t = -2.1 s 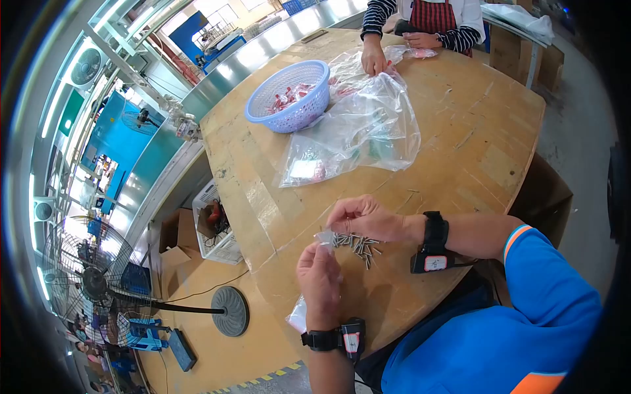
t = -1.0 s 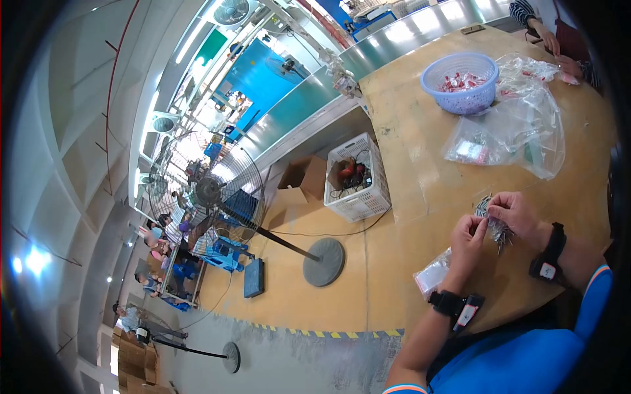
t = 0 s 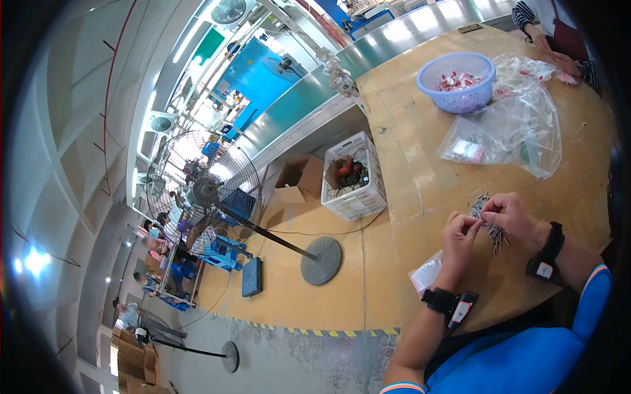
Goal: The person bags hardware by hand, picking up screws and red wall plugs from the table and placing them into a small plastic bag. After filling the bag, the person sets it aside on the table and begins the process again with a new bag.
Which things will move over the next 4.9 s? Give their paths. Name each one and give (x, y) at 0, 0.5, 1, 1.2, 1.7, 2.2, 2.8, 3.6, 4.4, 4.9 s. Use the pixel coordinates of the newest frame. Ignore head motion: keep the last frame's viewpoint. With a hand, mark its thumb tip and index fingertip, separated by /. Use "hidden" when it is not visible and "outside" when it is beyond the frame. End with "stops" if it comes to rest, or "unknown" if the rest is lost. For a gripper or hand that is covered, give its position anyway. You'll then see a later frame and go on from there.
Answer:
left hand: (480, 220)/(476, 221) (485, 226)/(479, 227) (482, 223)/(479, 222) (483, 226)/(478, 226) (485, 228)/(479, 228) (482, 222)/(480, 221) (469, 220)/(467, 218) (482, 218)/(480, 221) (469, 214)/(467, 220) (475, 219)/(473, 224)
right hand: (485, 217)/(484, 214) (488, 222)/(484, 219) (489, 219)/(486, 218) (488, 221)/(485, 221) (489, 224)/(487, 224) (490, 220)/(491, 215) (487, 221)/(487, 220) (489, 204)/(489, 202) (499, 208)/(497, 206) (502, 214)/(499, 210)

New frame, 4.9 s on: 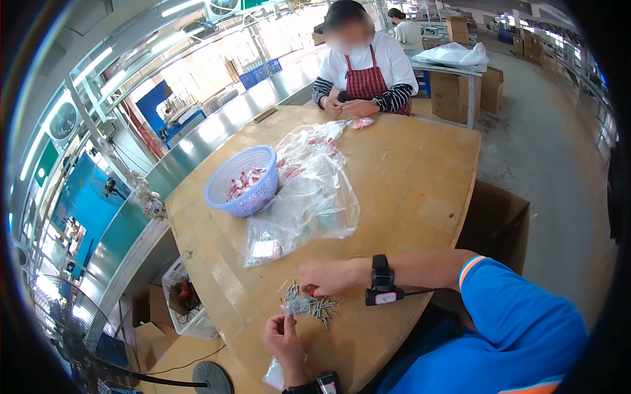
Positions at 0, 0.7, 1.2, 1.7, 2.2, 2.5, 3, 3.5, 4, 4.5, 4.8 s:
small clear zip bag: (297, 306) (298, 306) (300, 302) (299, 303) (297, 304) (298, 305) (297, 308) (298, 305) (324, 318) (334, 320) (328, 318)
red wall plug: hidden hidden hidden hidden hidden hidden hidden hidden (333, 263) (333, 263) (338, 286)
left hand: (288, 314)/(289, 319) (297, 313)/(295, 316) (299, 310)/(297, 312) (300, 313)/(296, 314) (298, 311)/(294, 312) (299, 312)/(295, 313) (289, 317)/(287, 317) (290, 314)/(289, 318) (319, 321)/(316, 320) stops
right hand: (315, 294)/(310, 292) (312, 146)/(310, 138) (294, 168)/(291, 168) (294, 176)/(295, 173) (298, 164)/(300, 161) (293, 151)/(295, 150) (310, 297)/(307, 291) (311, 280)/(298, 279) (323, 313)/(319, 311) (331, 270)/(322, 266) (343, 294)/(338, 291)

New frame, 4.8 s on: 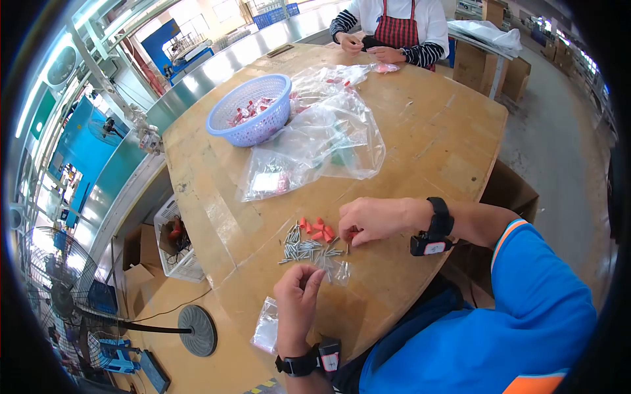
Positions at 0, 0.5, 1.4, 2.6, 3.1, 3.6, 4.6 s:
small clear zip bag: (334, 270) (328, 266) (327, 267) (312, 266) (312, 263) (313, 264) (302, 264)
red wall plug: (352, 233) (318, 224) hidden hidden hidden hidden hidden
left hand: (320, 272)/(316, 275) (316, 271)/(311, 271) (315, 271)/(310, 270) (299, 263)/(297, 264) stops
right hand: (354, 243)/(349, 239) (321, 218)/(314, 215) (325, 221)/(317, 217) (288, 248)/(287, 254) (289, 239)/(286, 242) (298, 252)/(289, 248) (304, 263)/(288, 261)

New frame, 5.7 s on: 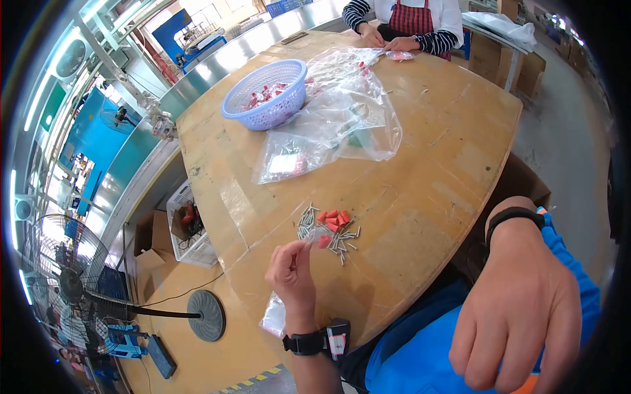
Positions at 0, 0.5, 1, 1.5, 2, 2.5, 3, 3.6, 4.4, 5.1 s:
small clear zip bag: (317, 238) (331, 246) (331, 246) (322, 242) (309, 239) (309, 241) (316, 239) (318, 245) stops
left hand: (307, 245)/(303, 246) (324, 249)/(322, 246) (334, 252)/(333, 247) (312, 244)/(309, 244) (299, 242)/(298, 245) (301, 243)/(299, 246) (306, 243)/(303, 244) (309, 244)/(305, 244) (305, 245)/(303, 245) (303, 245)/(301, 246)

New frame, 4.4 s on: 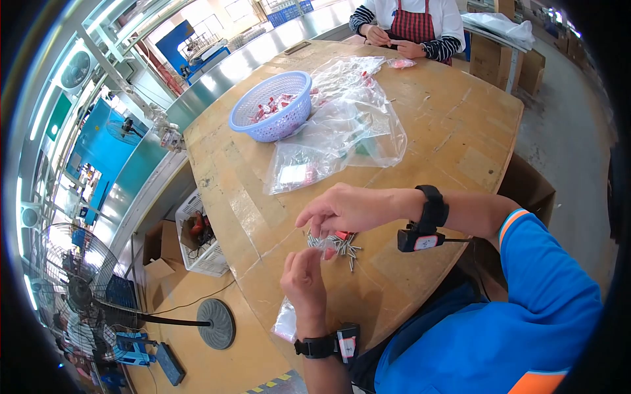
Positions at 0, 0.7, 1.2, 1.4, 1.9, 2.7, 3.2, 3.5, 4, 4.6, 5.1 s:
left hand: (316, 252)/(314, 253) (314, 253)/(311, 253) (314, 252)/(311, 252) (314, 252)/(311, 252) (310, 252)/(306, 253) (299, 251)/(297, 252) (301, 251)/(300, 253) (314, 253)/(310, 252) (311, 253)/(308, 251) (309, 246)/(307, 245) (307, 247)/(310, 248)
right hand: (325, 225)/(302, 223) (329, 250)/(298, 241) (329, 243)/(314, 241) (328, 247)/(317, 244) (332, 231)/(328, 225) (355, 249)/(353, 247) (355, 253)/(356, 249) (316, 235)/(316, 233) (317, 236)/(312, 231) (319, 237)/(319, 240) (318, 238)/(315, 240)

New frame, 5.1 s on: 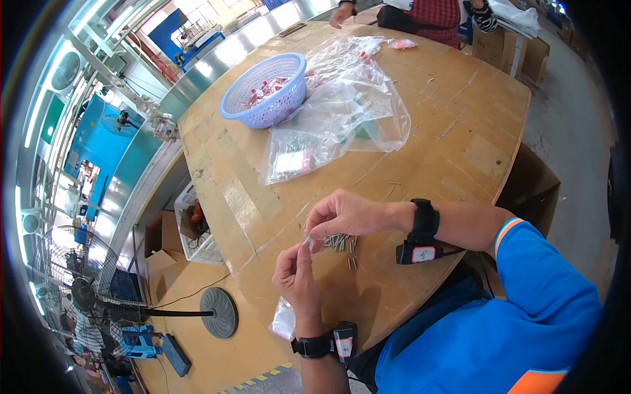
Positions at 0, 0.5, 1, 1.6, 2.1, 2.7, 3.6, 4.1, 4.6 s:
small clear zip bag: (313, 243) (314, 247) (314, 246) (318, 241) (319, 245) (328, 255) hidden hidden hidden
small clear zip bag: hidden hidden hidden hidden hidden hidden (300, 271) (318, 274) (322, 256)
left hand: (301, 246)/(306, 245) (305, 247)/(306, 247) (302, 252)/(305, 251) (303, 249)/(305, 253) (304, 243)/(308, 246) (306, 244)/(310, 250) (258, 262)/(277, 239) (265, 256)/(291, 231) (299, 245)/(309, 242)
right hand: (313, 237)/(310, 238) (312, 242)/(312, 243) (312, 238)/(313, 240) (316, 232)/(317, 235) (314, 235)/(316, 241) (313, 238)/(317, 242) (285, 217)/(282, 216) (318, 264)/(309, 257) (316, 243)/(311, 242)

